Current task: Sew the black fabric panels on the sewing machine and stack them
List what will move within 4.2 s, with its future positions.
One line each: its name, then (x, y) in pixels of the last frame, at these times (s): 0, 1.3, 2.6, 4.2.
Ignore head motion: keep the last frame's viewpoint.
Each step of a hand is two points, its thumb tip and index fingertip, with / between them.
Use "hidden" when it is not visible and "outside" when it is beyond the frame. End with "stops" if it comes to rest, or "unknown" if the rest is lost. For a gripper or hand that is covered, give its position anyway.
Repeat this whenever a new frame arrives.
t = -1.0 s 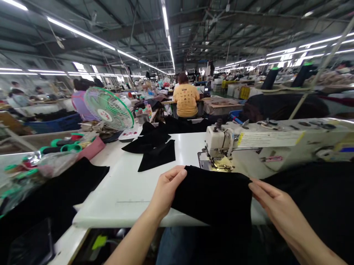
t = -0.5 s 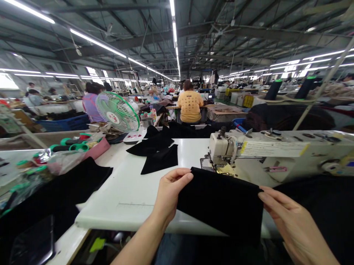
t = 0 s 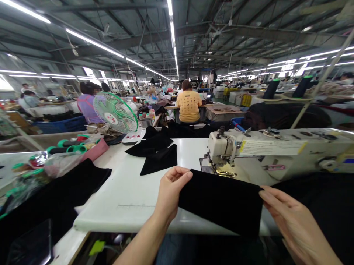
black fabric panel: (222, 201) (203, 203) (203, 184) (171, 150)
left hand: (192, 172)/(187, 174) (213, 174)/(212, 172) (217, 220)/(228, 214) (179, 158)/(180, 154)
right hand: (258, 191)/(256, 187) (237, 229)/(228, 229) (236, 217)/(223, 208) (327, 244)/(338, 256)

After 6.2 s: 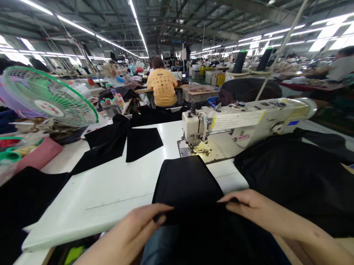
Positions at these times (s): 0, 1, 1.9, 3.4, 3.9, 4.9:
black fabric panel: (189, 193) (186, 185) (187, 185) (206, 178) (175, 184) (180, 177)
left hand: (160, 217)/(171, 208) (169, 169)/(166, 166) (168, 164)/(166, 164) (167, 168)/(155, 172) (177, 149)/(178, 148) (188, 149)/(188, 146)
right hand: (227, 206)/(219, 211) (217, 167)/(214, 163) (224, 163)/(226, 159) (225, 159)/(228, 160) (205, 194)/(204, 196) (209, 190)/(203, 192)

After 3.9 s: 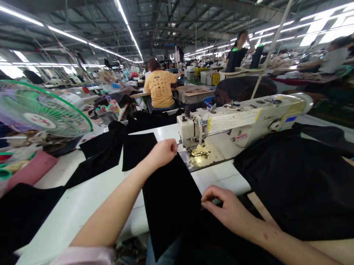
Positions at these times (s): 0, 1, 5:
black fabric panel: (170, 197) (176, 189) (137, 144)
black fabric panel: (301, 183) (301, 183) (194, 207)
left hand: (174, 155)/(174, 154) (186, 153)/(185, 150) (167, 237)/(174, 234)
right hand: (205, 202)/(204, 204) (209, 196)/(203, 199) (238, 221)/(226, 219)

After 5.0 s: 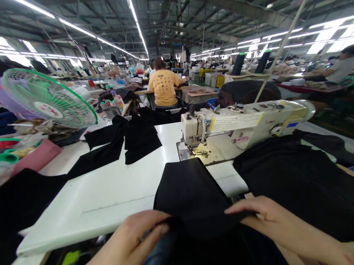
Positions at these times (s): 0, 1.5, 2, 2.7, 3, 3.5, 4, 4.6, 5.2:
black fabric panel: (192, 202) (196, 183) (197, 182) (197, 182) (196, 182) (191, 178) (193, 179) (186, 184) (186, 185)
left hand: (167, 225)/(173, 223) (167, 167)/(166, 170) (166, 166)/(165, 163) (163, 162)/(163, 164) (162, 162)/(160, 164) (159, 159)/(151, 164) (160, 161)/(151, 166) (154, 163)/(144, 168) (157, 163)/(146, 170)
right hand: (234, 215)/(223, 214) (224, 162)/(223, 155) (224, 161)/(224, 157) (225, 161)/(225, 158) (226, 161)/(226, 159) (222, 159)/(222, 159) (222, 158)/(225, 153) (216, 168)/(214, 162) (217, 166)/(216, 164)

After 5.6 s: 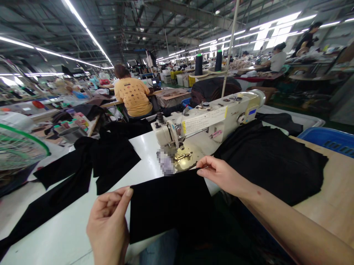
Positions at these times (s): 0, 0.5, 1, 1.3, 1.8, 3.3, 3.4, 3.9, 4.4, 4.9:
black fabric panel: (169, 203) (144, 204) (162, 211) (162, 208) (163, 202) (160, 187) (160, 186) (159, 187) stops
left hand: (129, 188)/(118, 200) (130, 163)/(128, 166) (167, 168)/(167, 170) (167, 164)/(167, 165) (169, 160)/(166, 158) (183, 195)/(188, 194) (184, 194)/(186, 193) (185, 194)/(185, 192) (184, 195)/(184, 192) (183, 196)/(189, 195)
right hand: (197, 172)/(197, 170) (187, 210)/(186, 208) (198, 206)/(192, 212) (197, 203)/(191, 207) (196, 201)/(191, 206) (203, 188)/(198, 192) (202, 190)/(196, 194) (202, 189)/(193, 192) (195, 191)/(192, 192) (195, 194)/(194, 195)

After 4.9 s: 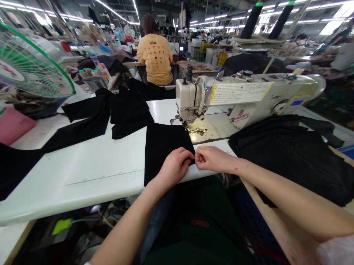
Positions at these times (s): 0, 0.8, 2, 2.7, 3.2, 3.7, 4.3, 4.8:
right hand: (200, 163)/(199, 164) (201, 162)/(200, 164) (203, 162)/(199, 161) (204, 162)/(198, 160) (202, 160)/(200, 163) (206, 156)/(203, 155) (204, 169)/(198, 166) (204, 170)/(198, 164)

